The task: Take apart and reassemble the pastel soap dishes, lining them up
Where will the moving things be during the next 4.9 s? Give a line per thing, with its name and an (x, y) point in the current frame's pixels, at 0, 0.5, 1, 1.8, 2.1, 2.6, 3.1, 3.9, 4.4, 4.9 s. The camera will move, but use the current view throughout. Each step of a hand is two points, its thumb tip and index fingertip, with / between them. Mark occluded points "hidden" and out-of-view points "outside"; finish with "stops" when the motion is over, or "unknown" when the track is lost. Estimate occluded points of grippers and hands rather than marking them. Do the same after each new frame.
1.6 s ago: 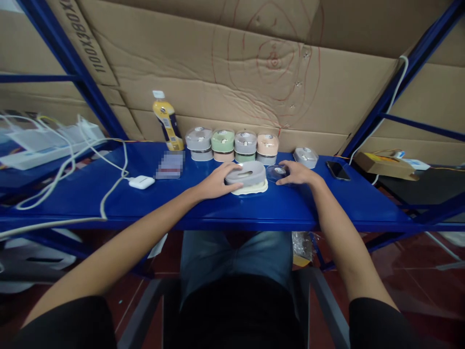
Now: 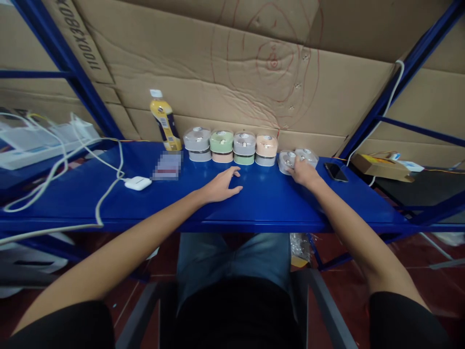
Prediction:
peach soap dish: (267, 146) (267, 146) (267, 146) (267, 146) (263, 143) (250, 163) (243, 181) (226, 169) (244, 182) (243, 183)
clear soap dish lid: (267, 141) (267, 141) (267, 141) (267, 141) (264, 139) (251, 156) (244, 175) (272, 174) (256, 170) (245, 179)
cream soap dish base: hidden hidden hidden hidden hidden (245, 172) (245, 196) (242, 192) (242, 192) (248, 197)
left hand: (242, 188)/(242, 171) (243, 188)/(243, 173) (242, 187)/(243, 175) (242, 187)/(243, 177) (242, 187)/(243, 177) (241, 183)/(237, 157) (245, 197)/(241, 165) (227, 175)/(222, 172) (247, 196)/(243, 165) (246, 200)/(240, 162)
right hand: (285, 168)/(294, 162) (299, 160)/(312, 155) (297, 162)/(309, 155) (273, 150)/(284, 143) (258, 150)/(271, 141) (262, 171)/(255, 150) (242, 186)/(241, 164) (271, 186)/(271, 168) (254, 184)/(249, 162) (241, 194)/(235, 170)

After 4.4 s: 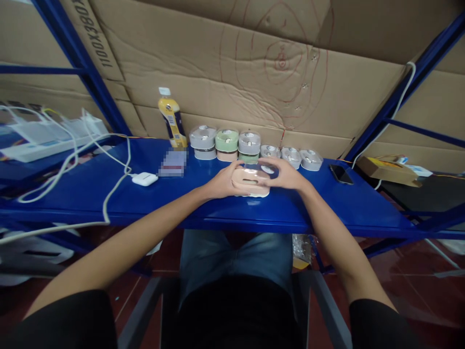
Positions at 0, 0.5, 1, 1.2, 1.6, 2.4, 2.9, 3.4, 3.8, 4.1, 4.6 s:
peach soap dish: (249, 181) (248, 181) (249, 181) (253, 181) (314, 143) (313, 151) stops
grey soap dish: (270, 153) (270, 153) (270, 153) (270, 153) (270, 153) (269, 161) (247, 180) (251, 182) (233, 164) (243, 171) (249, 181)
clear soap dish lid: (262, 170) (250, 177) (250, 177) (253, 178) (315, 139) (314, 146) stops
clear soap dish lid: (270, 150) (270, 150) (270, 150) (270, 150) (270, 150) (269, 155) (248, 175) (274, 161) (274, 172) (275, 163) (250, 175)
left hand: (251, 195)/(247, 164) (249, 199)/(245, 161) (249, 198)/(246, 169) (248, 197)/(245, 167) (247, 186)/(241, 164) (247, 187)/(243, 167) (248, 198)/(246, 162) (249, 193)/(250, 182) (235, 172)/(230, 170) (241, 179)/(239, 168) (249, 198)/(245, 158)
right hand: (259, 183)/(253, 162) (245, 193)/(239, 169) (248, 196)/(242, 168) (257, 198)/(252, 169) (307, 147)/(323, 139) (262, 170)/(269, 159) (246, 194)/(242, 165) (268, 170)/(270, 157) (272, 183)/(271, 165) (270, 175)/(272, 158) (246, 192)/(238, 168)

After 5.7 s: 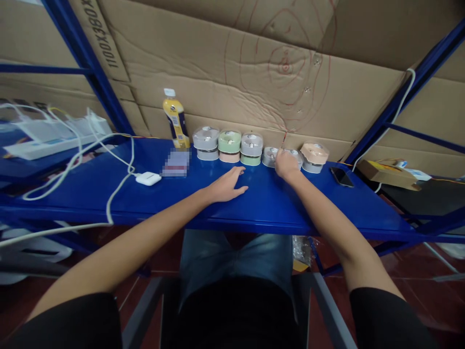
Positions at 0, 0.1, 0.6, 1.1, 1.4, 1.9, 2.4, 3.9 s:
grey soap dish: (251, 145) (251, 145) (250, 144) (252, 179) (249, 181) (253, 177) (245, 170) (258, 182)
clear soap dish lid: (252, 140) (252, 140) (250, 138) (252, 174) (250, 177) (282, 165) (282, 166) (258, 178)
left hand: (247, 187)/(247, 171) (247, 187)/(247, 171) (247, 188)/(247, 172) (245, 188)/(243, 159) (248, 196)/(247, 163) (246, 185)/(249, 179) (239, 177)/(237, 174) (250, 195)/(247, 165)
right hand: (275, 162)/(277, 155) (270, 155)/(273, 151) (244, 147)/(259, 139) (263, 189)/(253, 167) (247, 195)/(244, 167) (273, 172)/(275, 159) (274, 179)/(276, 161) (262, 195)/(258, 166)

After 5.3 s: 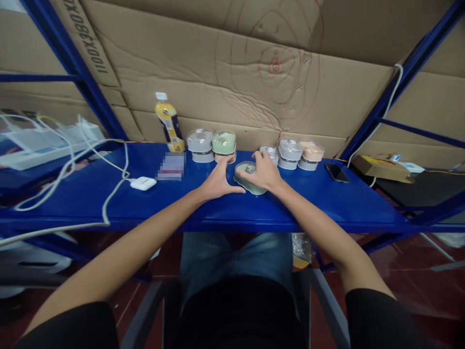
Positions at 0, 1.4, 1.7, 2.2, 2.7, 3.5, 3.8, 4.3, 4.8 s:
green soap dish: (248, 178) (229, 168) (240, 171) (245, 180) (245, 181) (247, 154) stops
green soap dish: (224, 143) (224, 143) (224, 143) (224, 143) (224, 143) (231, 141) (233, 141) (247, 179) (251, 179)
clear soap dish lid: (248, 172) (272, 174) (273, 170) (246, 173) (246, 176) (247, 150) stops
clear soap dish lid: (224, 138) (224, 138) (224, 138) (224, 138) (224, 138) (230, 136) (232, 136) (248, 174) (284, 163)
left hand: (245, 192)/(236, 156) (229, 177)/(223, 172) (236, 181)/(234, 172) (244, 194)/(238, 160) (242, 192)/(238, 164) (242, 146)/(223, 135) (237, 147)/(223, 132) (246, 195)/(249, 164) (246, 189)/(249, 182)
right hand: (238, 175)/(247, 161) (270, 187)/(269, 166) (271, 180)/(273, 162) (244, 189)/(235, 167) (248, 196)/(242, 169) (249, 172)/(252, 167) (252, 166)/(256, 163) (244, 194)/(240, 162) (273, 167)/(278, 158)

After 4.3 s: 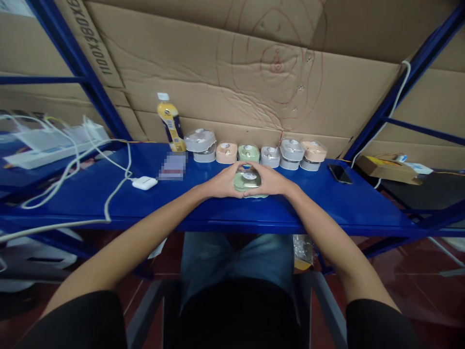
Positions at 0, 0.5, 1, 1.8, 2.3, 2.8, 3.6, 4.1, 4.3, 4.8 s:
green soap dish: (248, 180) (251, 180) (232, 169) (249, 179) (248, 178) (248, 177) (247, 178) (250, 153) (262, 140) (275, 148)
clear soap dish lid: (248, 174) (286, 163) (280, 173) (249, 173) (249, 173) (248, 172) (248, 174) (249, 147) (261, 136) (275, 142)
left hand: (246, 196)/(250, 165) (246, 190)/(250, 183) (231, 177)/(225, 174) (248, 194)/(246, 162) (248, 195)/(246, 163) (249, 194)/(246, 166) (247, 196)/(245, 168) (255, 166)/(240, 148) (268, 149)/(249, 138) (279, 145)/(264, 137)
right hand: (245, 196)/(241, 163) (275, 167)/(280, 159) (277, 186)/(277, 168) (248, 190)/(240, 166) (246, 190)/(236, 166) (246, 189)/(235, 167) (245, 193)/(234, 168) (284, 139)/(277, 144) (308, 128)/(293, 141) (307, 132)/(293, 145)

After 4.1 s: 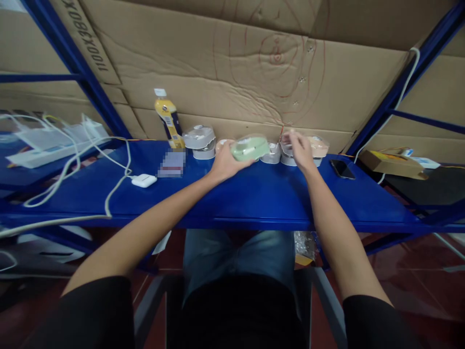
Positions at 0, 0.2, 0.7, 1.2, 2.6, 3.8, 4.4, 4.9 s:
green soap dish: (250, 148) (262, 135) (276, 143) (272, 143) stops
grey soap dish: (198, 138) (198, 138) (198, 138) (204, 135) (251, 174) (250, 177) (249, 179) (244, 135)
clear soap dish lid: (248, 142) (261, 130) (275, 137) stops
clear soap dish lid: (198, 132) (198, 132) (198, 132) (203, 131) (280, 163) (265, 165) (249, 174) (244, 130)
left hand: (255, 161)/(240, 144) (268, 144)/(249, 133) (280, 140)/(264, 132) (216, 126)/(191, 129) (244, 184)/(248, 177) (248, 191)/(246, 161) (248, 195)/(249, 164) (254, 142)/(233, 131)
right hand: (285, 133)/(278, 139) (309, 122)/(294, 135) (308, 126)/(294, 140) unknown

